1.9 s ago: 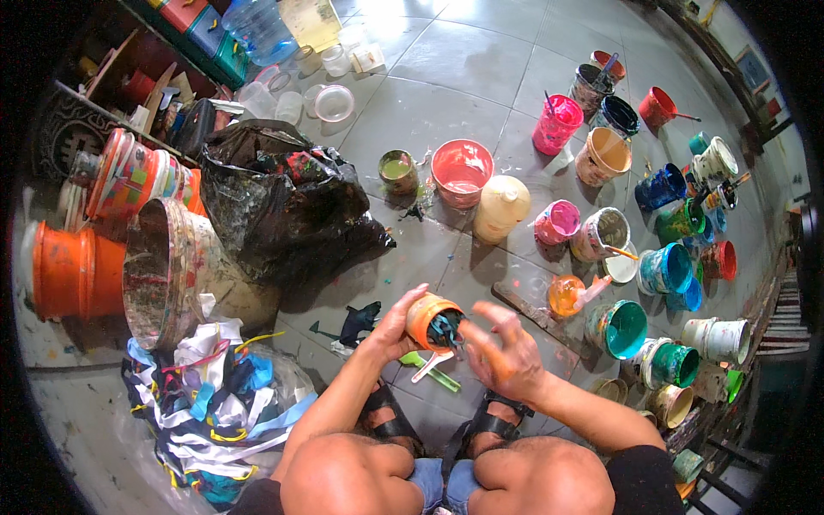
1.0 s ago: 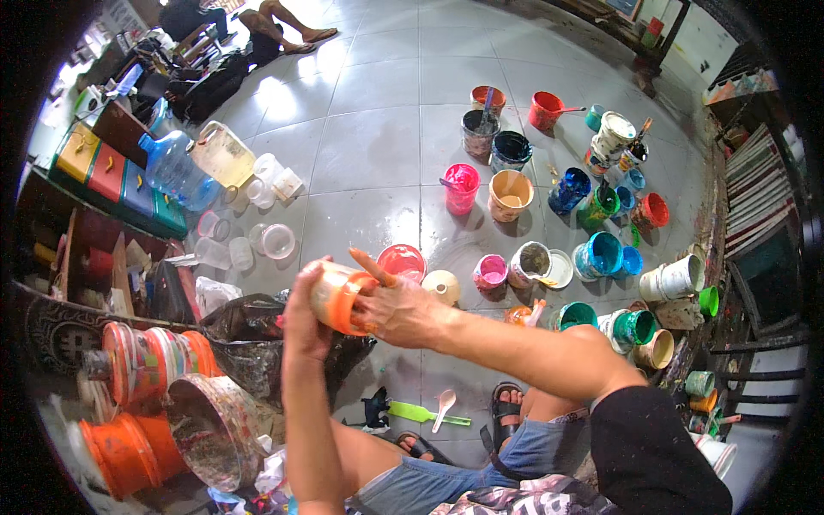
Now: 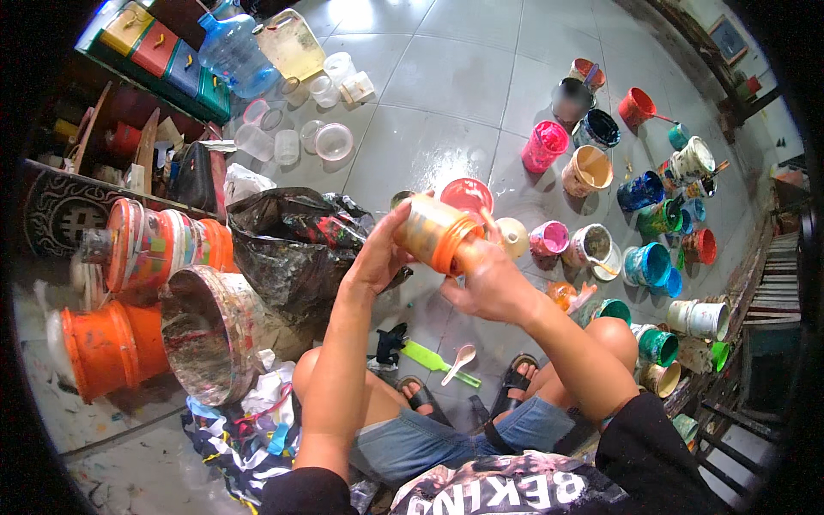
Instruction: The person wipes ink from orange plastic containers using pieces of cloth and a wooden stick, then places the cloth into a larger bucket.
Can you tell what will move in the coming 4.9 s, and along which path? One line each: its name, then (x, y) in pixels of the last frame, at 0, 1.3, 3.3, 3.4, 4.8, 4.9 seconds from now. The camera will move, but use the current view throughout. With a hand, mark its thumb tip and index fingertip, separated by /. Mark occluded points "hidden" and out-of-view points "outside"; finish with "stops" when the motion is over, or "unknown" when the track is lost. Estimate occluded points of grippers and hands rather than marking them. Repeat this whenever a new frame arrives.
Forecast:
orange plastic jar: (438, 234) (448, 215) (439, 212) (434, 210) (438, 226) (442, 225)
left hand: (405, 201)/(427, 195) (392, 177)/(432, 176) (414, 163)/(434, 170) (409, 160)/(431, 169) (399, 169)/(432, 181) (404, 172)/(435, 183)
right hand: (442, 287)/(432, 245) (432, 264)/(429, 223) (444, 269)/(436, 238) (445, 268)/(436, 239) (424, 276)/(420, 224) (422, 276)/(421, 222)

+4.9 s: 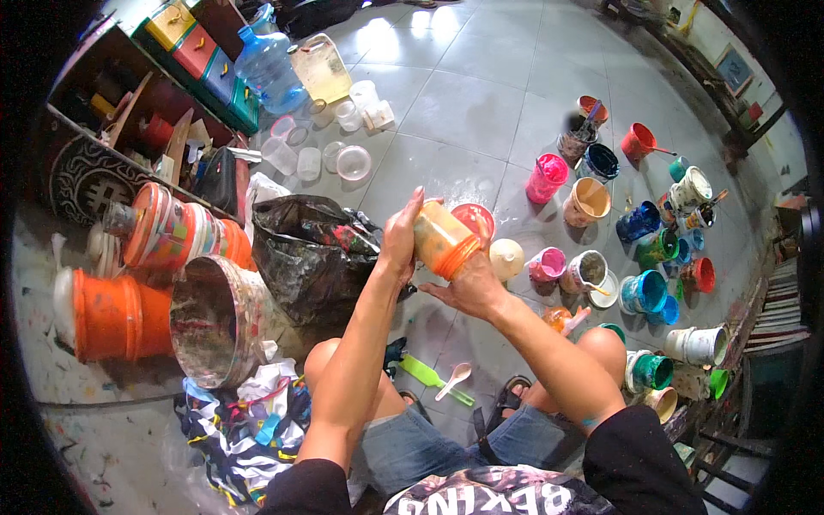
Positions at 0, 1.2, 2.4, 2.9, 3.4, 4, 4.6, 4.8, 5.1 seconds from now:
ink-stained black and teal cloth wad: hidden hidden (458, 259) (455, 265) (458, 272) (455, 271) (449, 277) (463, 266) (462, 287)
left hand: (415, 189)/(442, 203) (417, 202)/(442, 207) (411, 191)/(431, 187) (430, 197)/(444, 191) (431, 201)/(441, 198) (431, 207)/(438, 207) (427, 211)/(434, 212) (428, 210)/(435, 210) (427, 201)/(444, 195)
right hand: (424, 285)/(426, 235) (426, 270)/(421, 239) (425, 278)/(436, 237) (409, 275)/(432, 223) (417, 279)/(435, 241) (422, 275)/(437, 249) (426, 286)/(435, 256) (420, 273)/(429, 250) (447, 245)/(443, 234)

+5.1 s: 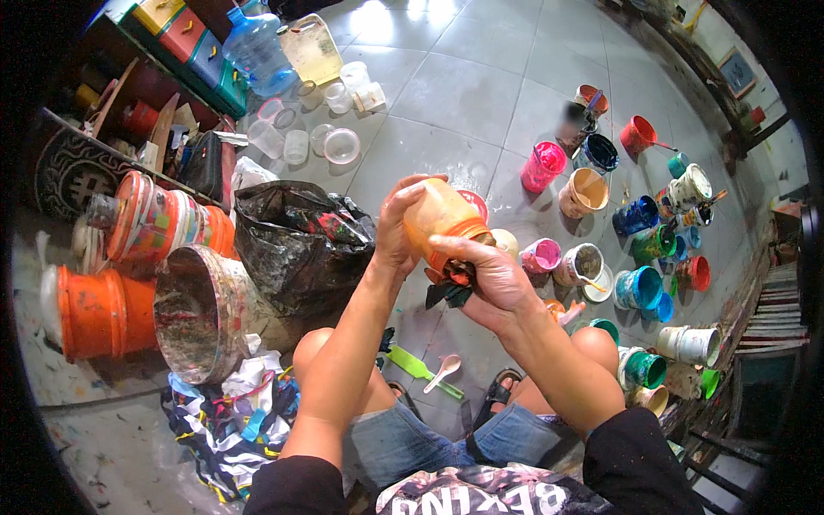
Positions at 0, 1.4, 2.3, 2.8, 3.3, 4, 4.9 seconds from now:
orange plastic jar: (444, 225) (469, 209) (477, 196) (461, 216) (473, 200) (464, 211) (407, 177)
ink-stained black and teal cloth wad: (452, 282) (466, 252) (484, 236) (473, 245) (476, 241) (468, 267) (473, 228)
left hand: (415, 187)/(434, 180) (454, 189)/(461, 180) (440, 179)/(455, 169) (450, 183)/(463, 186) (435, 174)/(458, 173) (439, 181)/(457, 170) (354, 149)/(398, 142)
right hand: (437, 236)/(433, 224) (449, 239)/(452, 225) (455, 229)/(454, 209) (438, 249)/(453, 213) (457, 234)/(462, 214) (454, 225)/(451, 206) (494, 191)/(460, 192)

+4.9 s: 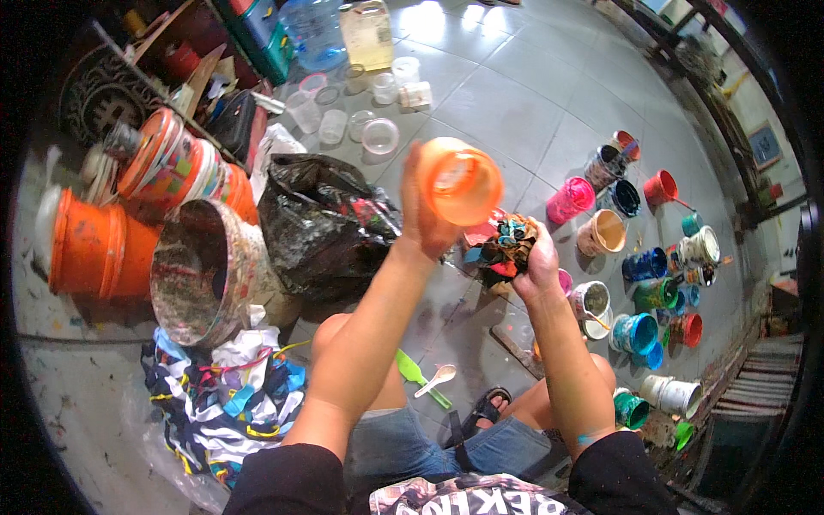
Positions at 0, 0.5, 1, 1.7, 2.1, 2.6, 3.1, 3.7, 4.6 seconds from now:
orange plastic jar: (458, 183) (327, 227) (287, 279) (245, 317) (398, 230) (482, 286) (441, 314) (441, 309) (425, 325)
ink-stained black and teal cloth wad: (503, 246) (475, 197) (420, 179) hidden hidden hidden hidden hidden hidden
orange spray bottle: (538, 349) (538, 349) (538, 349) (538, 349) (538, 349) (538, 349) (547, 346) (504, 386) (485, 400)
left hand: (413, 143)/(457, 147) (343, 193)/(343, 169) (320, 272)/(309, 237) (275, 305)/(261, 263) (376, 170)/(398, 178) (467, 270)/(491, 283) (417, 299)/(453, 310) (420, 293)/(420, 291) (408, 295)/(441, 301)
right hand: (530, 214)/(498, 209) (503, 170)/(467, 164) (458, 139)/(408, 126) (376, 169)/(381, 156) (575, 343)/(569, 341) (518, 407)/(540, 396) (555, 330)/(585, 327) (495, 366)/(499, 348) (469, 368)/(470, 367)

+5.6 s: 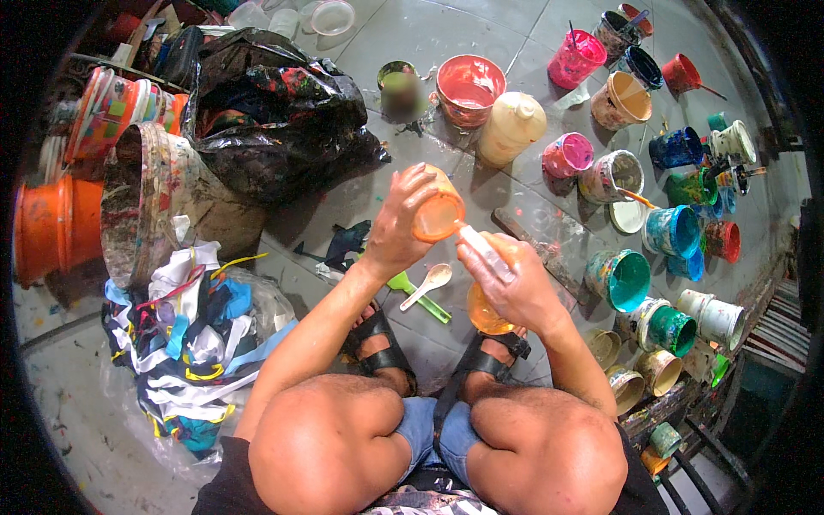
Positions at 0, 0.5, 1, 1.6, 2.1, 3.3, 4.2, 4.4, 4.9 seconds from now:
orange plastic jar: (434, 206) (422, 208) (427, 214) (414, 205) (419, 197) (411, 206) (281, 192) (350, 153) (420, 149)
orange spray bottle: (489, 301) (488, 304) (489, 307) (483, 302) (473, 302) (584, 232) stops
navy and white cloth scrap: (344, 246) (344, 246) (344, 246) (344, 246) (344, 246) (344, 246) (375, 217) (433, 195) (494, 177)
left hand: (451, 229)/(439, 185) (388, 181)/(430, 185) (400, 188)/(430, 190) (380, 185)/(424, 191) (382, 187)/(421, 198) (364, 182)/(410, 181) (240, 206)/(285, 180) (309, 162)/(354, 152) (409, 155)/(437, 139)
right hand: (467, 253)/(470, 251) (463, 258)/(469, 258) (458, 250)/(470, 252) (458, 259)/(463, 255) (446, 265)/(453, 260) (516, 272)/(543, 257) (373, 216)/(375, 202) (441, 187)/(439, 180) (498, 195)/(507, 167)

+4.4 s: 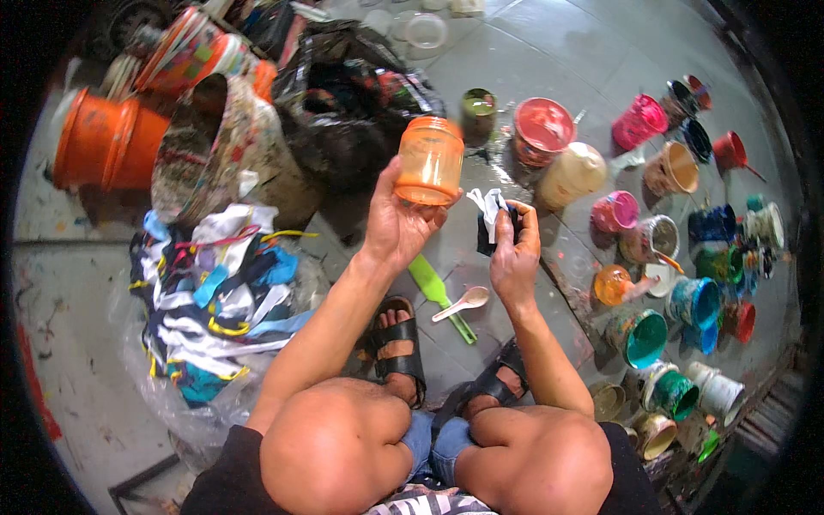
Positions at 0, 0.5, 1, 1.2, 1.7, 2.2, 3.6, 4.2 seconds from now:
orange plastic jar: (430, 161) (498, 174) (487, 174) (476, 167) (470, 185) (493, 206) (483, 253) (496, 212)
navy and white cloth scrap: (493, 219) (553, 215) (528, 194) (490, 215) (507, 204) (562, 218) (542, 250) (529, 224)
left hand: (392, 159)/(431, 162) (490, 177)/(512, 169) (471, 139)/(506, 149) (455, 138)/(494, 145) (483, 180)/(472, 163) (511, 248)/(487, 174) (474, 238)/(509, 241) (487, 195)/(487, 192)
right hand: (502, 214)/(502, 207) (555, 232)/(569, 208) (514, 222)/(522, 200) (499, 235)/(501, 213) (517, 230)/(518, 201) (565, 218)/(568, 198) (531, 259)/(542, 243) (539, 241)/(546, 213)

